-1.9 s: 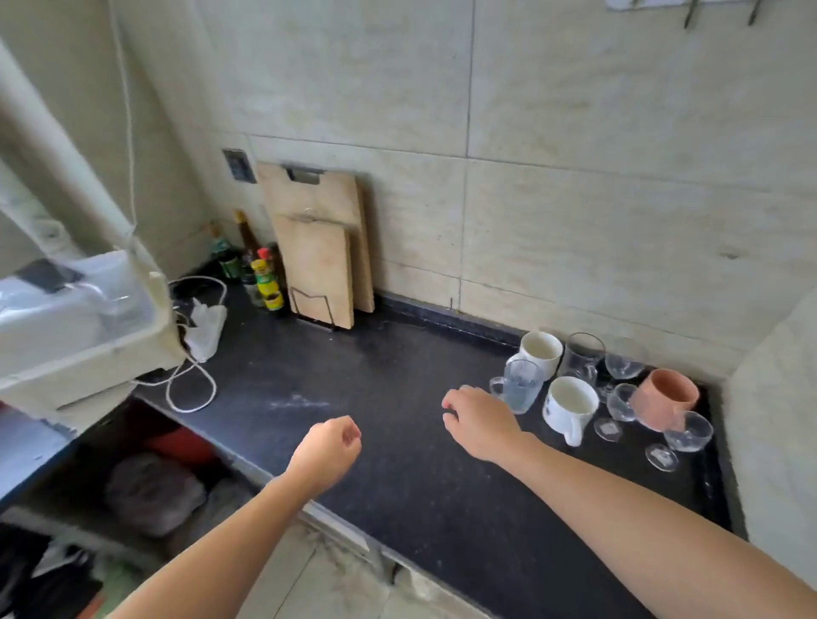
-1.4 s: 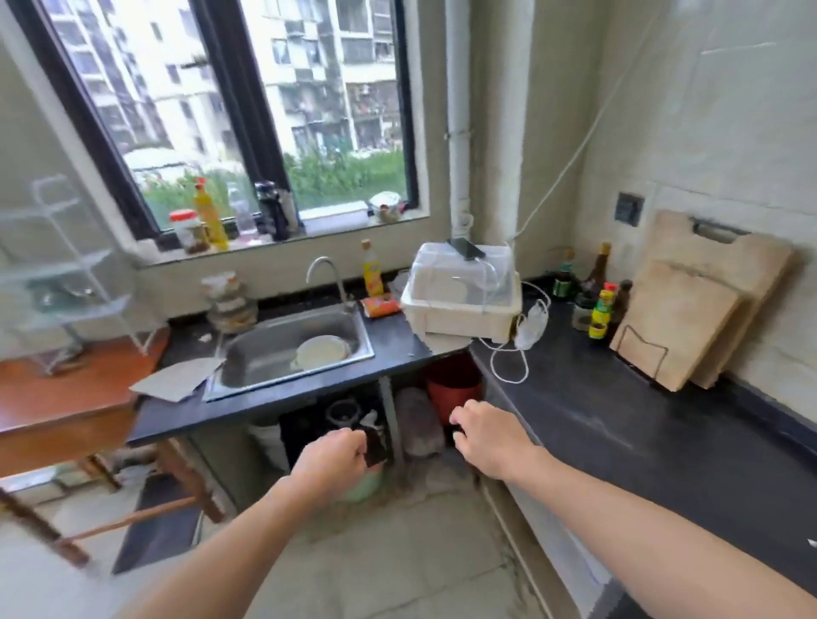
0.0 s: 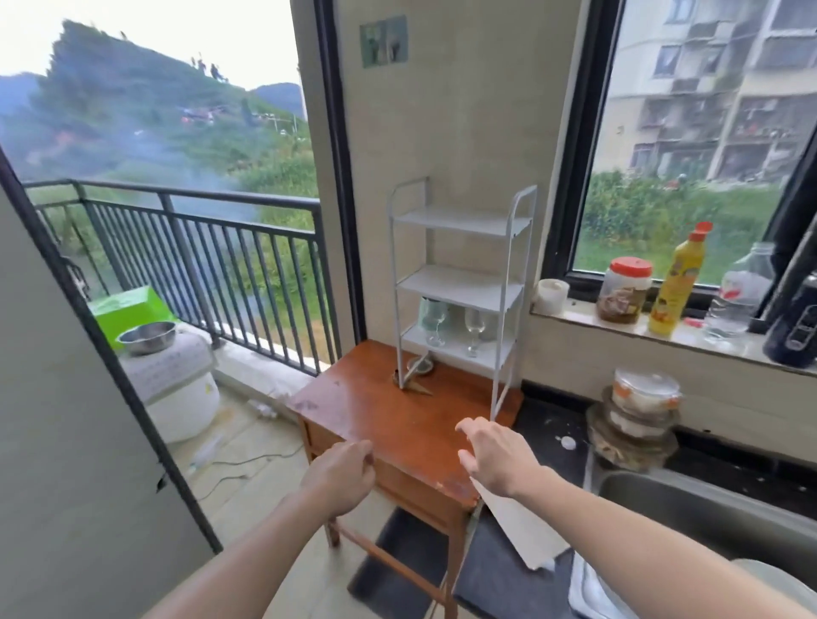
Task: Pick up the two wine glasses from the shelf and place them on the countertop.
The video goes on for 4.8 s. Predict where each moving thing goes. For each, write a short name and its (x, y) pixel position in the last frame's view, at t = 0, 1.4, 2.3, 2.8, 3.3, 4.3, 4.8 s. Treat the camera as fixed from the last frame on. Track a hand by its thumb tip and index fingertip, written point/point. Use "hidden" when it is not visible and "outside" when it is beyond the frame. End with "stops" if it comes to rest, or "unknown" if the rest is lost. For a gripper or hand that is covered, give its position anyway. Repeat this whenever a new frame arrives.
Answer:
clear wine glass: (437, 322) (430, 315) (450, 363) outside hidden hidden hidden
clear wine glass: (475, 328) (469, 330) (516, 401) outside hidden hidden hidden
left hand: (371, 463)/(373, 464) (442, 315)/(432, 309) (468, 356)/(484, 366) outside unknown
right hand: (460, 445)/(458, 425) (462, 324)/(478, 326) (522, 385)/(531, 401) outside unknown

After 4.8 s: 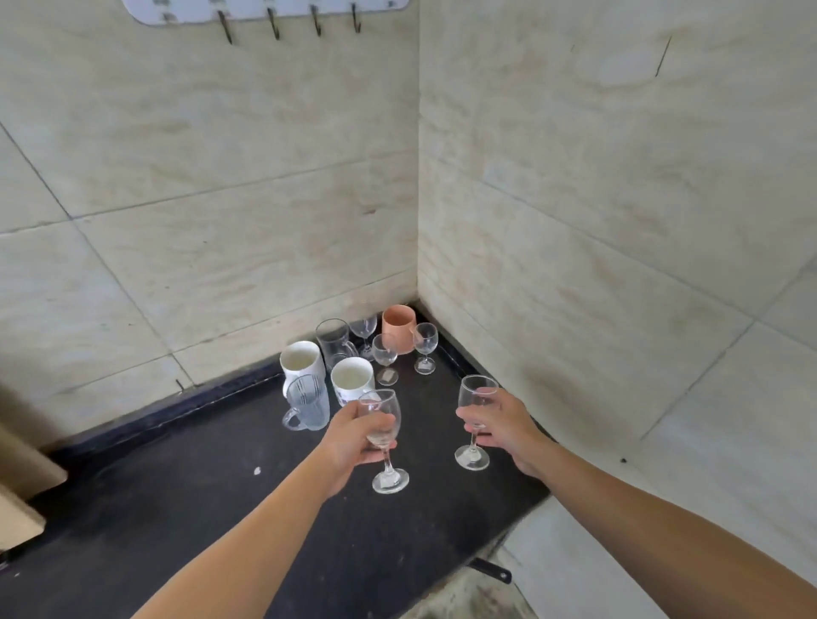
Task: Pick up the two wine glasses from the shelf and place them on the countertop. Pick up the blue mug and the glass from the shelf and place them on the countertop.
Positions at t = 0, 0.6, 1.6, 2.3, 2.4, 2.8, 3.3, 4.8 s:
clear wine glass: (383, 437) (399, 383) stops
clear wine glass: (476, 419) (444, 371) stops
left hand: (395, 425)/(387, 413) (408, 387)/(397, 368) (324, 471)/(324, 462) unknown
right hand: (456, 415)/(469, 397) (430, 385)/(440, 362) (390, 424)/(384, 413) unknown

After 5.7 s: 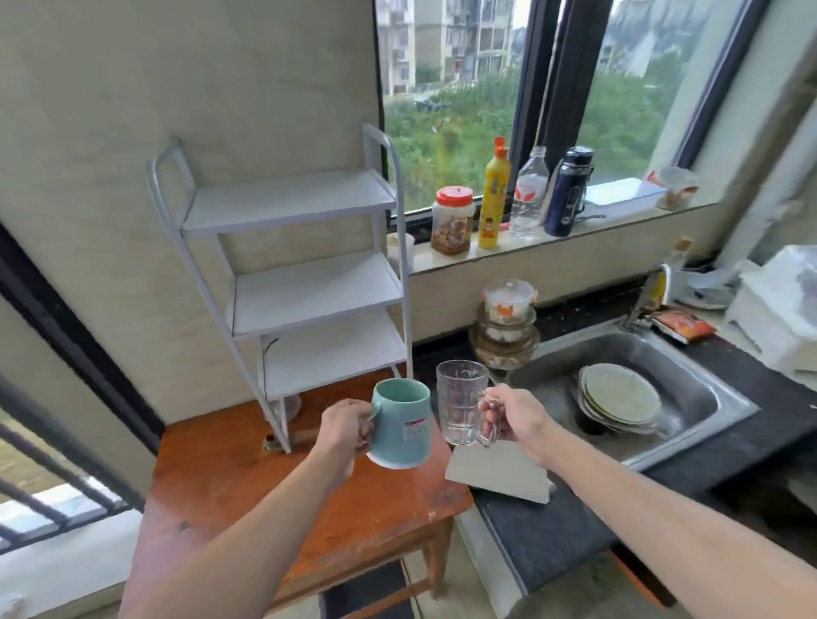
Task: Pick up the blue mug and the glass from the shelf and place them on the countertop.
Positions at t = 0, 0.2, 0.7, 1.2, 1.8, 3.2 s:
light blue-green mug: (401, 424) (496, 429) outside outside outside outside
clear glass mug: (462, 402) (592, 417) outside outside outside outside
left hand: (367, 413)/(375, 414) (464, 411)/(469, 425) outside outside outside outside
right hand: (488, 394)/(482, 411) (609, 413)/(607, 429) outside outside outside outside

